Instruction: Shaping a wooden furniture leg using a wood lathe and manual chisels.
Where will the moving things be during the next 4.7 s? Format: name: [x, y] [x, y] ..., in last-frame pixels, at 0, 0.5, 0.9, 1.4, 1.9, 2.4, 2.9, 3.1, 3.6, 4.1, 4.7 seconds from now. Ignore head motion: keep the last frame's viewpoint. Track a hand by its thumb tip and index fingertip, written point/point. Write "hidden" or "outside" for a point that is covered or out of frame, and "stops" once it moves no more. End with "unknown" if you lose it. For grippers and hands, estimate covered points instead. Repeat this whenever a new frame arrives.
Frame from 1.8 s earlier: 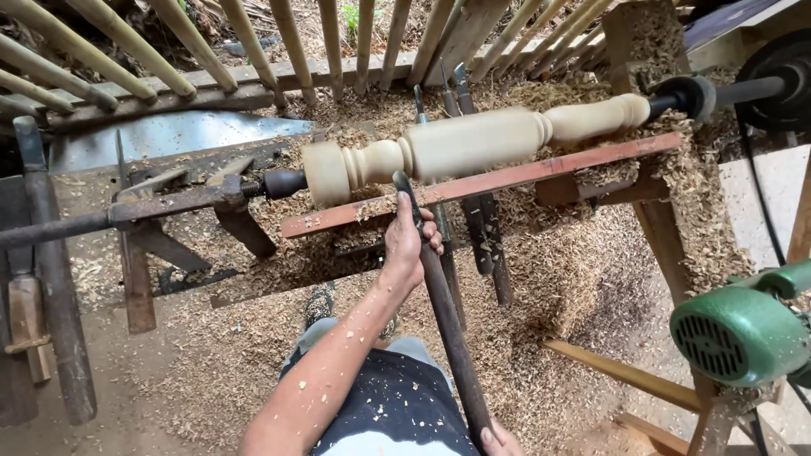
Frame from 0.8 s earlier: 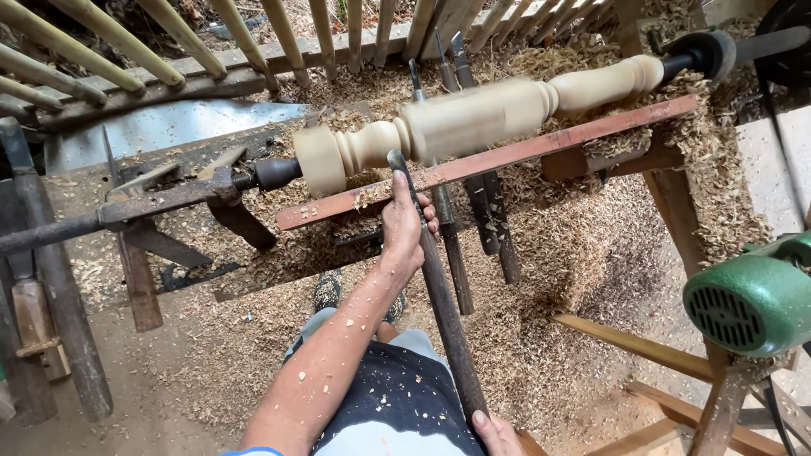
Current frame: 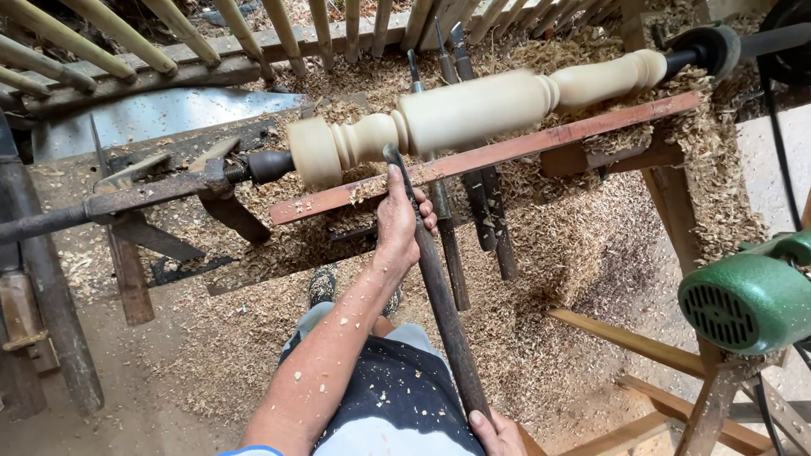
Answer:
left hand: [389, 168]/[417, 198] [384, 167]/[414, 198] [381, 169]/[411, 199] [381, 168]/[410, 199] [379, 167]/[408, 199] [375, 167]/[405, 199] stops
right hand: [477, 412]/[471, 403] [478, 415]/[470, 403] [479, 416]/[474, 401] [481, 419]/[478, 401] [483, 420]/[480, 403] [485, 419]/[480, 404] [488, 422]/[483, 408] [490, 424]/[486, 410] [494, 427]/[490, 410] [497, 429]/[494, 410] [502, 430]/[500, 412]

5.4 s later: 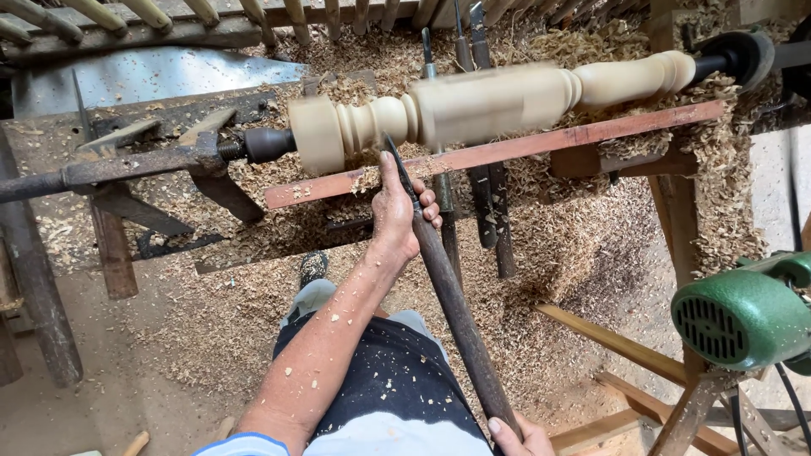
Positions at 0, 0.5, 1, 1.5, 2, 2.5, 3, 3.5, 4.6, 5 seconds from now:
long dark-handled turning chisel: [450, 291] [452, 290] [456, 287] [461, 286] [464, 286] [468, 286] [469, 285] [470, 285] [425, 290] [398, 294]
left hand: [379, 154]/[414, 187] [378, 154]/[414, 186] [375, 152]/[414, 185] [375, 152]/[414, 185] [374, 153]/[415, 186] [373, 153]/[415, 186] [372, 154]/[415, 188] [370, 153]/[415, 187] [386, 174]/[423, 186] [369, 162]/[404, 180]
right hand: [494, 424]/[490, 408] [501, 421]/[495, 409] [509, 416]/[503, 403] [517, 414]/[513, 416] [524, 411]/[519, 415] [530, 406]/[526, 415] [535, 401]/[534, 416] [535, 396]/[534, 413] [446, 397]/[434, 391] [412, 410]/[398, 417]

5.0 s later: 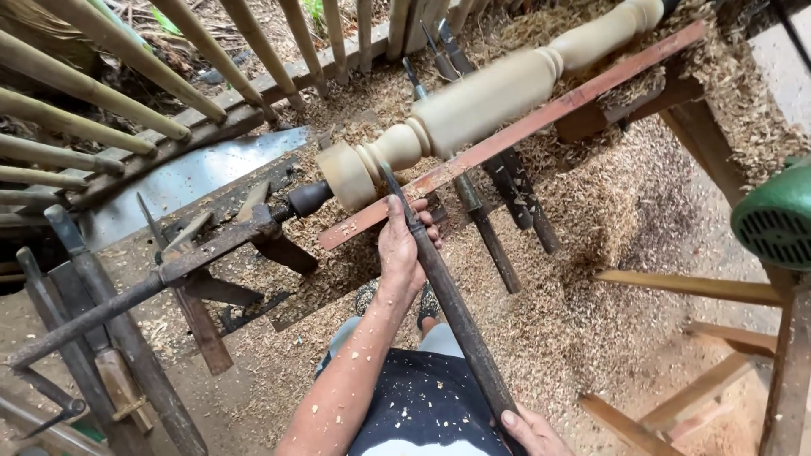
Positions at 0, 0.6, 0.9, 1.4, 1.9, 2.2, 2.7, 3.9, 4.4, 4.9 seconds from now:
long dark-handled turning chisel: [454, 308] [453, 307] [451, 306] [493, 310] [513, 289] [506, 253] [480, 226] [476, 237] stops
left hand: [390, 201]/[424, 205] [389, 195]/[424, 204] [389, 195]/[425, 204] [437, 204]/[439, 202] [429, 154]/[386, 121] [438, 158]/[398, 134] [369, 355]/[355, 350] unknown
right hand: [507, 412]/[496, 424] [507, 423]/[500, 426] [502, 421]/[493, 415] [517, 420]/[513, 411] [533, 374]/[532, 374] [534, 323]/[534, 322] [481, 259]/[484, 239] [731, 141]/[717, 153] outside outside

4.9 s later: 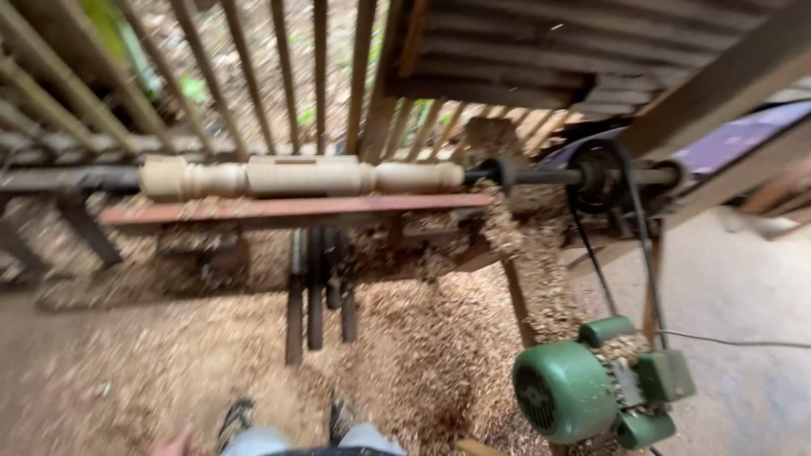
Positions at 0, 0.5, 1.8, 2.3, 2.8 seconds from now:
turned wooden furniture leg: [304, 177] [304, 177] [245, 140] [257, 139] [271, 142]
right hand: [600, 114]/[600, 99] [394, 236]/[391, 220] [205, 176]/[198, 143] [217, 168]/[212, 153] [234, 169]/[228, 158]

